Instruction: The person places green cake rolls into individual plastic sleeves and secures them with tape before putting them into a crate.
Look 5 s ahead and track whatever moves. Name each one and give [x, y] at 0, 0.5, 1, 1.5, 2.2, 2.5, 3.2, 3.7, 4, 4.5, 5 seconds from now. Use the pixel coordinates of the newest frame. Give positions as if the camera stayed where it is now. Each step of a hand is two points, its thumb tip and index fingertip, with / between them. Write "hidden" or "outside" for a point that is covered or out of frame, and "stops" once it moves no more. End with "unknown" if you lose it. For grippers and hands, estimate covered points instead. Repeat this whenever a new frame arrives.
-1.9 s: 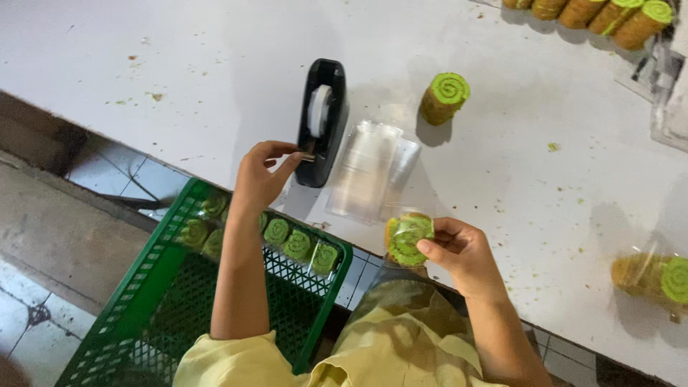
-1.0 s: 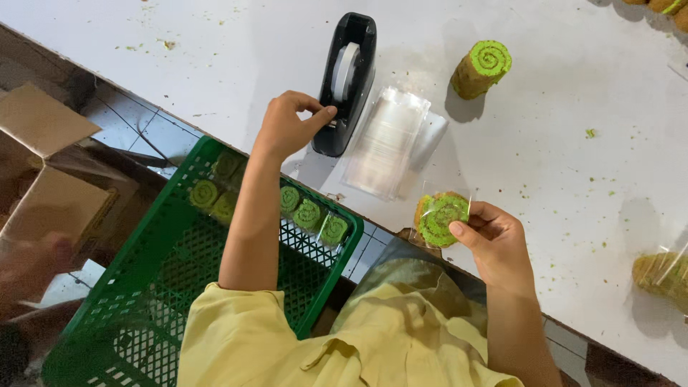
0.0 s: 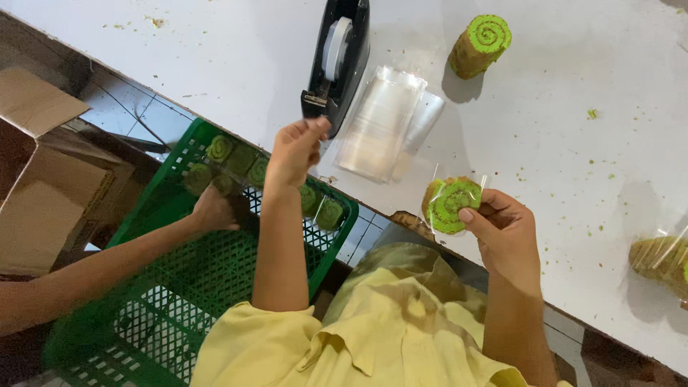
green cake roll slice in plastic sleeve: [453, 204] [466, 206] [519, 226] [559, 254] [607, 305] outside outside stops
clear plastic sleeve: hidden hidden hidden hidden hidden hidden hidden hidden [381, 125] [445, 248] [468, 259]
left hand: [325, 120]/[325, 134] [409, 215]/[406, 208] [504, 245]/[546, 177] [547, 256]/[619, 191] [605, 308]/[623, 192] [686, 325]/[687, 225] outside [390, 150]/[405, 115] [375, 159]/[380, 132] [455, 237]/[475, 245] [453, 211]/[508, 217]
right hand: [460, 210]/[462, 200] [474, 214]/[481, 206] [516, 237]/[521, 224] [549, 265]/[559, 249] [607, 320]/[613, 300] outside [674, 362]/[644, 292] [633, 309]/[499, 268] [622, 282]/[493, 254] [538, 253]/[508, 209] [518, 270]/[522, 262]

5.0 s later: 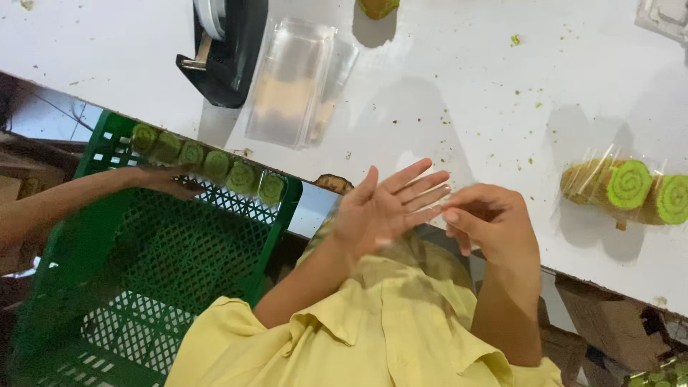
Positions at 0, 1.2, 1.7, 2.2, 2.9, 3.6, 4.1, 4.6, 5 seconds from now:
green cake roll slice: hidden outside outside [398, 144] [401, 160] [411, 166] [426, 166] [430, 174] [425, 169]
clear plastic sleeve: [396, 212] [324, 146] [341, 132] [391, 168] [393, 181] [411, 173] [426, 171] [427, 174] [423, 168]
left hand: [372, 164]/[431, 162] [297, 117]/[340, 97] [302, 106]/[339, 78] [348, 143]/[390, 107] [336, 158]/[396, 118] [407, 167]/[409, 126] [423, 179]/[422, 145] [436, 175]/[432, 156] [437, 178]/[430, 159]
right hand: [446, 215]/[449, 206] outside outside [368, 132]/[413, 128] [405, 211]/[409, 202] [429, 175]/[512, 133] [444, 173]/[453, 169] [473, 167]/[469, 148] [435, 191]/[436, 164]

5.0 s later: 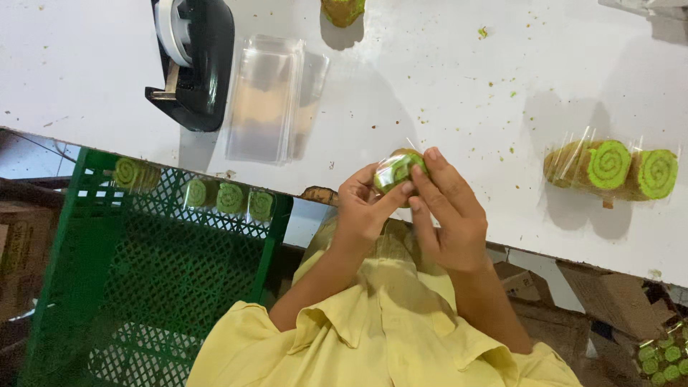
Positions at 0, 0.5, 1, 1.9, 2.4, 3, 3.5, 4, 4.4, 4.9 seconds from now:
green cake roll slice: [402, 175] [405, 184] [416, 191] [359, 161] [312, 157] [333, 148] [342, 149] [362, 151] [408, 164] [443, 178]
clear plastic sleeve: [400, 174] [403, 181] [416, 193] [359, 162] [312, 157] [333, 145] [343, 148] [362, 151] [408, 163] [443, 178]
left hand: [415, 182]/[408, 164] [407, 186]/[403, 167] [412, 202]/[405, 171] [311, 160]/[300, 139] [174, 83]/[176, 97] [159, 108]/[162, 109] [224, 134]/[222, 144] [303, 188]/[300, 182] [377, 196]/[383, 149] [432, 179]/[418, 106]
right hand: [414, 196]/[411, 170] [395, 243]/[408, 179] [426, 201]/[433, 188] [368, 162]/[375, 152] [326, 157]/[330, 148] [348, 149]/[353, 139] [359, 151]/[365, 141] [373, 153]/[382, 146] [416, 168]/[425, 157] [446, 189]/[463, 179]

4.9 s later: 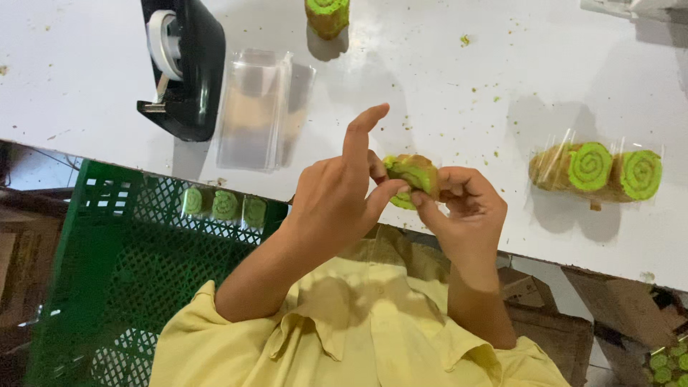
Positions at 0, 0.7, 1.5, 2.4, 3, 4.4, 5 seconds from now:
green cake roll slice: [411, 181] [469, 201] outside [630, 175] stops
clear plastic sleeve: [411, 181] [469, 201] outside [630, 175] stops
clear plastic sleeve: hidden hidden hidden hidden [245, 107] [325, 192] [293, 175]
left hand: [400, 182]/[381, 112] [463, 233]/[460, 167] [532, 226]/[525, 189] [515, 289]/[536, 200] [247, 143]/[259, 115] [290, 164]/[342, 143] [263, 145]/[304, 121]
right hand: [418, 192]/[434, 182] [467, 212]/[485, 203] outside [551, 261]/[498, 183] [387, 213]/[337, 219] [360, 157]/[364, 151] [341, 26]/outside

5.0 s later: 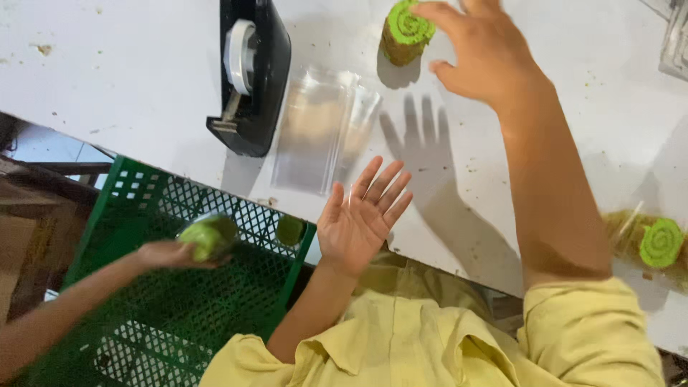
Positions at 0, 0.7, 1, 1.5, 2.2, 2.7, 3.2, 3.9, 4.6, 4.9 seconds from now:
green cake roll slice: [411, 23] [419, 4] [419, 137] [434, 212] [444, 225] [450, 236] [460, 244] [453, 247] [440, 245] [433, 235]
clear plastic sleeve: [363, 215] [346, 185] [371, 190] [420, 238] [435, 254] [448, 242] [460, 243] [452, 246] [438, 245] [433, 238]
left hand: [338, 181]/[381, 159] [316, 160]/[354, 136] [336, 172]/[367, 131] [383, 215]/[417, 175] [394, 226]/[436, 190] [446, 239]/[450, 197] [459, 241]/[457, 198] [459, 245]/[459, 206] [446, 250]/[445, 203] [428, 242]/[424, 221]
right hand: [440, 70]/[416, 16] [415, 27]/outside [411, 142]/[414, 121] [420, 203]/[466, 185] [468, 262]/[477, 266] [507, 246]/[529, 241] [495, 248]/[500, 245] [461, 278]/[468, 258] [446, 252]/[447, 243] [441, 244]/[443, 237]

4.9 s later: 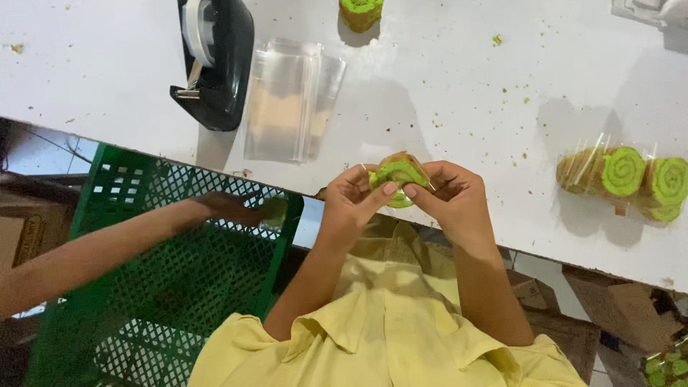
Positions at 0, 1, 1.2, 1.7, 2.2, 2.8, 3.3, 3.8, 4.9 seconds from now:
green cake roll slice: [399, 181] [340, 146] [343, 142] [349, 142] [367, 145] [390, 154] [402, 163] [414, 164] [432, 181]
clear plastic sleeve: [399, 183] [339, 151] [343, 146] [348, 145] [366, 147] [390, 156] [402, 163] [414, 164] [432, 183]
left hand: [394, 186]/[390, 169] [196, 74]/[200, 93] [192, 71]/[193, 83] [197, 111]/[209, 121] [274, 184]/[274, 176] [354, 205]/[350, 149] [397, 192]/[370, 97] [406, 185]/[378, 90] [438, 185]/[426, 164]
right hand: [406, 186]/[409, 180] [348, 152]/[350, 138] [351, 149]/[353, 136] [350, 147]/[358, 138] [369, 150]/[377, 142] [395, 160]/[404, 150] [410, 171]/[416, 160] [419, 175]/[425, 161] [436, 187]/[440, 173]

